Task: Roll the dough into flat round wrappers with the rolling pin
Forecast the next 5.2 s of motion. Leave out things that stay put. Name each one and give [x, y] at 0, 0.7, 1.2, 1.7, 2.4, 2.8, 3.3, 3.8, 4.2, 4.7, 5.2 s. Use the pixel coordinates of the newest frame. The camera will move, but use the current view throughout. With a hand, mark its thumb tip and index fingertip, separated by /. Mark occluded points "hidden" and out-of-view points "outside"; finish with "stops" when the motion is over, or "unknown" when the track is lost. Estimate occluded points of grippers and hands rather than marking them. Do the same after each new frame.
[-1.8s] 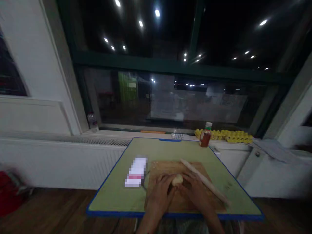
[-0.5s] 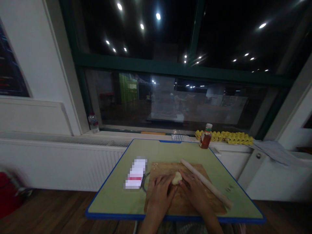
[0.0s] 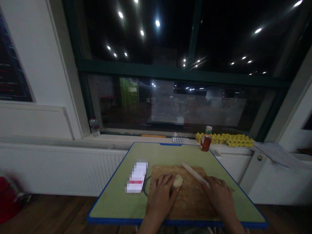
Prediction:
pale piece of dough: [178, 181] [182, 181] [181, 185] [181, 186] [180, 187] [179, 185] [177, 182] [177, 182] [177, 185] [178, 181] [176, 179]
wooden rolling pin: [205, 183] [205, 184] [205, 184] [205, 183] [205, 178] [202, 176] [180, 171] [180, 176] [179, 179] [182, 186] [179, 175]
left hand: [176, 188]/[177, 178] [183, 185]/[181, 178] [190, 192]/[186, 183] [191, 182]/[186, 186] [191, 195]/[189, 183] [195, 191]/[192, 178] [173, 157]/[171, 151] [174, 165]/[171, 161] [173, 169]/[172, 162] [177, 179]/[174, 168] [175, 167]/[173, 166]
right hand: [204, 184]/[205, 179] [204, 186]/[205, 182] [205, 186]/[204, 182] [204, 185]/[204, 181] [204, 178]/[203, 174] [200, 176]/[199, 171] [184, 174]/[182, 169] [187, 168]/[184, 168] [190, 174]/[186, 169] [192, 183]/[185, 175] [187, 170]/[185, 168]

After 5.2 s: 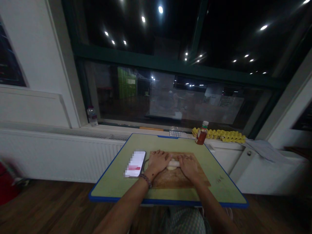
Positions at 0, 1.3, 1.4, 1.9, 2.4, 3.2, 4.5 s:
pale piece of dough: [172, 167] [173, 169] [173, 169] [173, 175] [172, 172] stops
wooden rolling pin: [174, 164] [176, 173] [177, 174] [175, 172] [175, 168] [181, 158] [175, 162]
left hand: [171, 157]/[169, 156] [173, 166]/[170, 164] [173, 165]/[170, 164] [175, 167]/[174, 163] [172, 161]/[169, 159] [174, 180]/[175, 166] [168, 156]/[167, 152]

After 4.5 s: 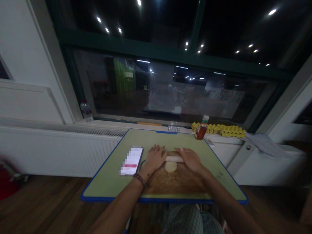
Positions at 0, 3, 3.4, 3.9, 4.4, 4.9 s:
left hand: [166, 153]/[165, 148] [167, 155]/[165, 149] [166, 154]/[162, 149] [165, 154]/[163, 154] stops
right hand: [180, 151]/[175, 151] [173, 156]/[173, 151] [178, 156]/[177, 157] [179, 156]/[178, 159] [179, 154]/[180, 159] [178, 153]/[178, 158]

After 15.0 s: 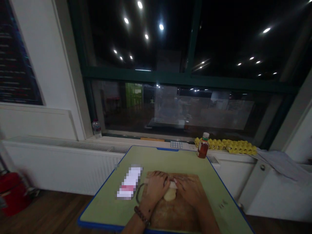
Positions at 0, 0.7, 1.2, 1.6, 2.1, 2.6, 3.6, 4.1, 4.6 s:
wooden rolling pin: [172, 185] [172, 184] [171, 190] [171, 187] [171, 186] [171, 186] [170, 194] [172, 193] [171, 191]
left hand: [168, 179]/[168, 181] [166, 177]/[165, 173] [162, 185]/[160, 174] [164, 180]/[163, 173] [165, 176]/[164, 170] [165, 177]/[165, 172] [166, 201]/[166, 182] [169, 183]/[167, 173] [164, 181]/[164, 173]
right hand: [179, 182]/[174, 181] [180, 179]/[175, 173] [181, 188]/[176, 178] [180, 187]/[175, 178] [177, 177]/[174, 170] [179, 181]/[174, 175] [181, 197]/[175, 184] [180, 188]/[174, 181] [181, 187]/[175, 177]

